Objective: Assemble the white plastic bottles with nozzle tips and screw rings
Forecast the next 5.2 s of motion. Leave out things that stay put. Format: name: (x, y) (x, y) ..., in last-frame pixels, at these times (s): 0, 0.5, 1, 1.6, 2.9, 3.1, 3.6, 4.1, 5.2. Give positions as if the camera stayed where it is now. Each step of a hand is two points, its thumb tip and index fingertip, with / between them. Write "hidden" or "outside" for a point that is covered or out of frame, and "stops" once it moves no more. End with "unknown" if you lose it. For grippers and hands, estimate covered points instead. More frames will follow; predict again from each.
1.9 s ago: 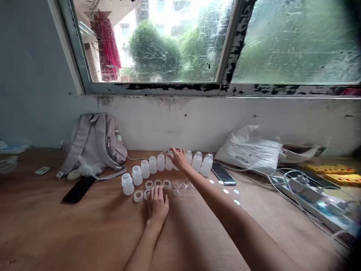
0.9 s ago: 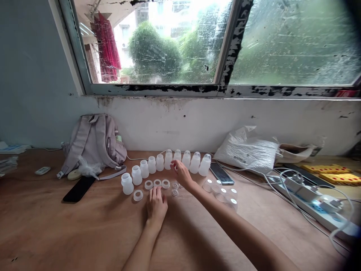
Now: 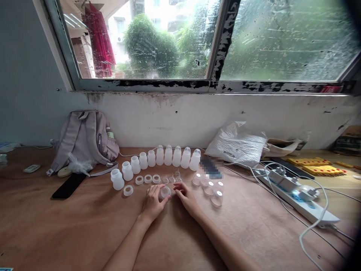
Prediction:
white plastic bottle: (152, 159) (152, 159) (152, 159) (152, 159) (152, 159) (152, 159) (152, 159) (152, 159) (176, 193)
white screw ring: (165, 193) (168, 196) (171, 196) (172, 197) (170, 196) (169, 198) (168, 196) (148, 182) (161, 186)
clear nozzle tip: (173, 191) (169, 195) (171, 197) (171, 197) (169, 199) (168, 200) (166, 196) (146, 182) (159, 186)
left hand: (167, 196)/(165, 186) (169, 201)/(170, 191) (168, 196)/(171, 195) (170, 200)/(172, 198) (161, 188)/(163, 185) (166, 191)/(168, 193) (166, 192)/(167, 191) (148, 181)/(148, 179) (158, 182)/(160, 186)
right hand: (177, 190)/(174, 186) (173, 193)/(170, 191) (176, 186)/(173, 187) (173, 197)/(174, 196) (174, 195)/(173, 194) (173, 197)/(172, 194) (173, 196)/(171, 193) (157, 163)/(155, 153) (175, 200)/(175, 187)

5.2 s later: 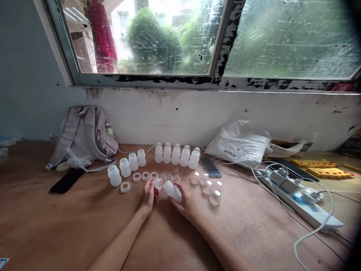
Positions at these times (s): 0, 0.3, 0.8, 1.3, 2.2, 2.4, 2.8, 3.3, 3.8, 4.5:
white plastic bottle: (173, 191) (172, 192) (174, 193) (173, 193) (167, 210) (166, 205) (167, 208) (169, 200) (158, 194) (166, 203)
white screw ring: (159, 184) (162, 185) (164, 186) (164, 186) (160, 197) (160, 195) (160, 196) (165, 186) (154, 178) (170, 189)
clear nozzle tip: (156, 183) (158, 183) (161, 184) (161, 184) (157, 187) (156, 187) (154, 189) (163, 179) (151, 172) (172, 183)
clear bottle cap: (207, 188) (207, 188) (207, 188) (207, 188) (207, 188) (207, 188) (207, 188) (207, 188) (201, 186) (191, 182)
left hand: (155, 179)/(158, 183) (158, 181)/(159, 183) (161, 184)/(162, 183) (161, 186)/(161, 177) (164, 190)/(163, 187) (163, 186)/(160, 181) (164, 190)/(163, 182) (168, 190)/(170, 188) (151, 180)/(160, 180) (176, 201)/(172, 195)
right hand: (172, 198)/(172, 184) (170, 198)/(171, 185) (172, 198)/(172, 185) (172, 198)/(171, 185) (162, 208)/(167, 199) (163, 209)/(167, 196) (163, 208)/(170, 198) (169, 197)/(171, 191) (205, 181)/(205, 178) (196, 179)/(197, 174)

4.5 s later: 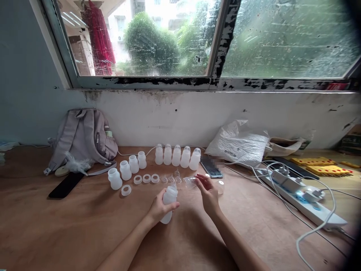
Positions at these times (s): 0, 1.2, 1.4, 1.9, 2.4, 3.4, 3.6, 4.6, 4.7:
white plastic bottle: (168, 206) (173, 214) (173, 215) (173, 215) (167, 193) (152, 159) stops
white screw ring: (172, 191) (182, 201) (181, 201) (180, 200) (167, 185) (152, 151) stops
clear nozzle tip: (174, 185) (185, 196) (184, 196) (182, 196) (167, 181) hidden hidden (151, 147) (151, 147)
clear bottle cap: (193, 183) (185, 196) (184, 196) (182, 195) (167, 181) (152, 147) stops
left hand: (178, 204)/(174, 197) (183, 224)/(182, 210) (183, 222)/(181, 210) (183, 220)/(180, 210) (176, 202)/(168, 188) (156, 150)/(153, 146) (156, 151)/(151, 147) (157, 183)/(157, 181) (162, 185)/(161, 184)
right hand: (197, 180)/(198, 175) (186, 187)/(187, 189) (184, 188)/(183, 192) (182, 189)/(180, 190) (185, 188)/(182, 179) (181, 187)/(180, 186) (182, 186)/(180, 186) (177, 185)/(176, 178) (180, 184)/(179, 177)

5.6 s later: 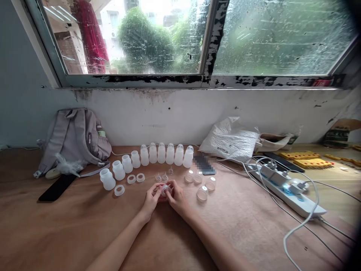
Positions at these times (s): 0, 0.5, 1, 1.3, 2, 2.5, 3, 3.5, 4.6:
white plastic bottle: (135, 160) (135, 160) (135, 160) (135, 160) (135, 160) (135, 160) (135, 160) (135, 160) (150, 193)
white screw ring: (165, 190) (165, 191) (166, 191) (166, 192) (164, 191) (158, 191) (157, 193) (158, 193) (167, 176)
clear nozzle tip: (166, 189) (166, 191) (166, 191) (166, 191) (164, 191) (160, 191) (158, 194) (159, 193) (171, 177)
left hand: (162, 186)/(165, 185) (167, 194)/(166, 187) (167, 196)/(168, 188) (167, 196)/(168, 187) (164, 191)/(165, 188) (156, 183)/(162, 189) (159, 185)/(159, 195) (160, 184)/(161, 194) (148, 181)/(150, 179)
right hand: (167, 190)/(167, 186) (168, 190)/(169, 190) (169, 190)/(170, 190) (170, 189)/(170, 188) (168, 190)/(166, 191) (165, 190)/(164, 195) (160, 196)/(160, 202) (161, 195)/(162, 201) (174, 181)/(172, 184)

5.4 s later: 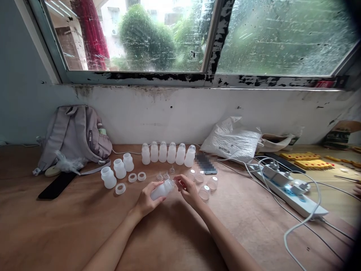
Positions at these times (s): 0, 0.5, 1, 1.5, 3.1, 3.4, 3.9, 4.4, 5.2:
white plastic bottle: (160, 191) (160, 195) (161, 199) (161, 200) (160, 192) (159, 190) (161, 193) (161, 193) (165, 201)
white screw ring: (170, 184) (170, 189) (168, 186) (168, 186) (166, 184) (165, 183) (169, 188) (169, 188) (173, 192)
clear bottle cap: (191, 175) (191, 175) (191, 175) (191, 175) (189, 175) (185, 179) (174, 183) (173, 185) (178, 187)
left hand: (164, 197)/(164, 183) (163, 201)/(164, 185) (166, 194)/(167, 187) (166, 194)/(168, 189) (167, 197)/(163, 185) (166, 196)/(162, 185) (166, 201)/(166, 186) (167, 202)/(167, 188) (171, 204)/(171, 196)
right hand: (177, 181)/(174, 182) (176, 181)/(183, 193) (172, 186)/(168, 185) (171, 186)/(166, 185) (186, 175)/(188, 167) (183, 178)/(183, 172) (180, 177)/(179, 178) (176, 179)/(176, 181) (180, 177)/(175, 183)

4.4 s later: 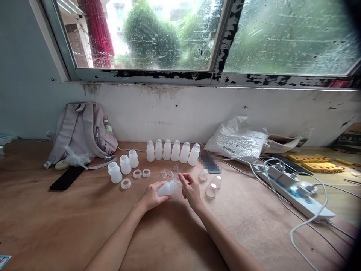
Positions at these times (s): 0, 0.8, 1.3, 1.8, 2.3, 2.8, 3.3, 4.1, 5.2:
white plastic bottle: (166, 189) (170, 196) (169, 199) (170, 198) (172, 191) (160, 180) (159, 179) (143, 155) (143, 154)
white screw ring: (173, 184) (178, 188) (177, 191) (178, 192) (178, 186) (160, 173) (158, 169) (142, 147) (141, 148)
white screw ring: (146, 173) (146, 173) (146, 173) (146, 173) (146, 173) (146, 173) (146, 173) (146, 173) (160, 173)
clear nozzle tip: (177, 182) (182, 184) (181, 188) (182, 189) (181, 183) (160, 169) (157, 165) (142, 144) (141, 144)
clear bottle cap: (178, 181) (182, 184) (182, 187) (182, 188) (182, 182) (160, 169) (157, 164) (142, 144) (141, 144)
left hand: (171, 197)/(171, 184) (176, 199)/(175, 192) (176, 203)/(176, 197) (177, 205)/(177, 195) (174, 197)/(174, 185) (165, 188)/(157, 175) (161, 166)/(159, 161) (147, 147)/(143, 143) (160, 173)/(159, 174)
right hand: (181, 176)/(180, 178) (185, 174)/(180, 179) (184, 179)/(180, 186) (186, 182)/(180, 187) (186, 179)/(179, 178) (179, 181)/(175, 178) (182, 180)/(177, 180) (180, 180)/(175, 182) (173, 181)/(171, 174)

